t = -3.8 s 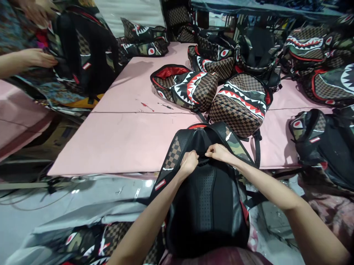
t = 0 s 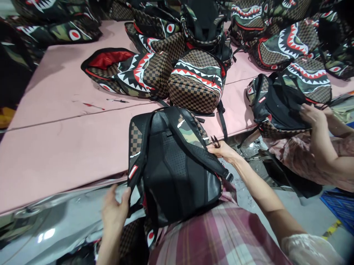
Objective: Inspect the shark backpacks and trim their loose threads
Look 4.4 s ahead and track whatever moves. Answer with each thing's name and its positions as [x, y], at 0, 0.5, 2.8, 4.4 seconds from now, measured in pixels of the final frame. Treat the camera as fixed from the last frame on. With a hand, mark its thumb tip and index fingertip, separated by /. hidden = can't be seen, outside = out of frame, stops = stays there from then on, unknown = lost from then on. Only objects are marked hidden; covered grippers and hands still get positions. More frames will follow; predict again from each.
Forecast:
small black thread snips: [215, 143] [219, 157] hidden [232, 159]
left hand: [128, 189]/[123, 186] [154, 200]/[155, 201] [161, 180]/[156, 174] [227, 155]/[226, 158]
right hand: [207, 151]/[209, 152] [211, 167]/[215, 166] [231, 140]/[236, 145] [240, 163]/[238, 159]

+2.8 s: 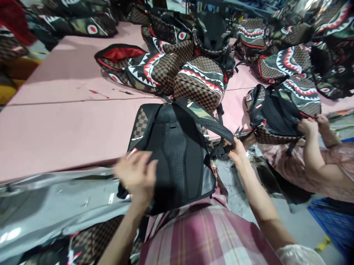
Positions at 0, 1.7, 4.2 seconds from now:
left hand: [158, 163]/[154, 157] [223, 149]/[222, 152] [122, 182]/[123, 188]
right hand: [228, 136]/[233, 142] [235, 157]/[234, 153] [232, 147]/[228, 146]

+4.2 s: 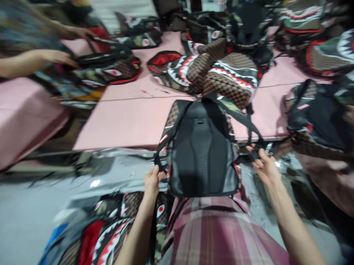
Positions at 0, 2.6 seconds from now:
checkered camo shark backpack: [202, 149] [194, 150]
left hand: [157, 165]/[157, 170] [169, 168]/[176, 165]
right hand: [258, 150]/[253, 149] [249, 172]/[242, 169]

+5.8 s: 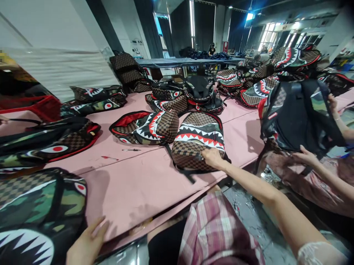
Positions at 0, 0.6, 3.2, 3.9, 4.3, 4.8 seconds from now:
checkered camo shark backpack: [199, 141] [180, 249] [183, 232] [191, 225] [192, 210] [190, 210]
small black thread snips: hidden hidden [205, 203] [211, 165] [209, 162] [214, 163]
right hand: [207, 156]/[204, 156] [221, 232]/[208, 222] [212, 193]/[206, 194] [208, 181]/[208, 184] [210, 164]/[209, 159] [216, 169]/[214, 171]

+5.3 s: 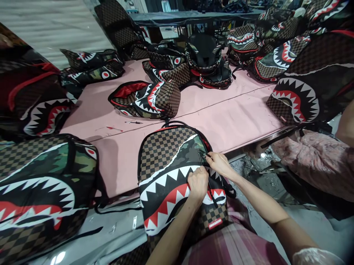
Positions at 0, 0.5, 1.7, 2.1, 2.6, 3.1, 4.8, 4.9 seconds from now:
checkered camo shark backpack: [181, 184] [181, 185] [184, 190] [179, 193] [169, 197] [163, 201] [185, 220] [188, 217]
small black thread snips: [205, 156] [205, 160] [219, 145] [194, 156] [139, 174] [127, 182] hidden [210, 193]
left hand: [202, 170]/[202, 173] [201, 171]/[202, 173] [170, 176]/[172, 176] [138, 174]/[142, 174] [125, 179]/[128, 187] [121, 182]/[126, 189] [177, 167]/[180, 171] [176, 177]/[184, 173]
right hand: [207, 156]/[207, 160] [207, 162]/[209, 166] [220, 151]/[219, 147] [195, 162]/[193, 157] [145, 174]/[148, 170] [133, 179]/[139, 179] unknown

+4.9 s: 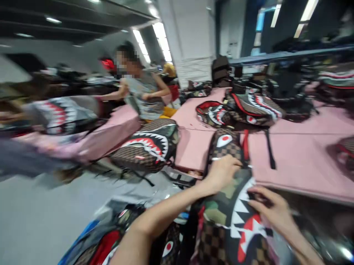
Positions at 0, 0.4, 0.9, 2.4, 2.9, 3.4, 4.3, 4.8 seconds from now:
checkered camo shark backpack: [235, 202] [226, 200] [221, 197] [203, 198] [193, 192] [196, 185] [191, 183] [192, 189]
small black thread snips: [260, 197] [241, 205] [235, 204] [253, 186] [261, 185] [238, 168] [231, 188] [233, 191]
left hand: [238, 167]/[244, 169] [221, 173]/[224, 173] [212, 171]/[214, 176] [199, 153]/[196, 149] [180, 146]/[180, 151] [175, 202]/[180, 206] [210, 187]/[211, 180] [217, 190]/[214, 191]
right hand: [247, 203]/[247, 197] [229, 207]/[227, 201] [227, 203]/[223, 200] [248, 183]/[246, 188] [254, 181]/[251, 187] [226, 167]/[223, 172] [222, 186]/[221, 191] [223, 193]/[222, 197]

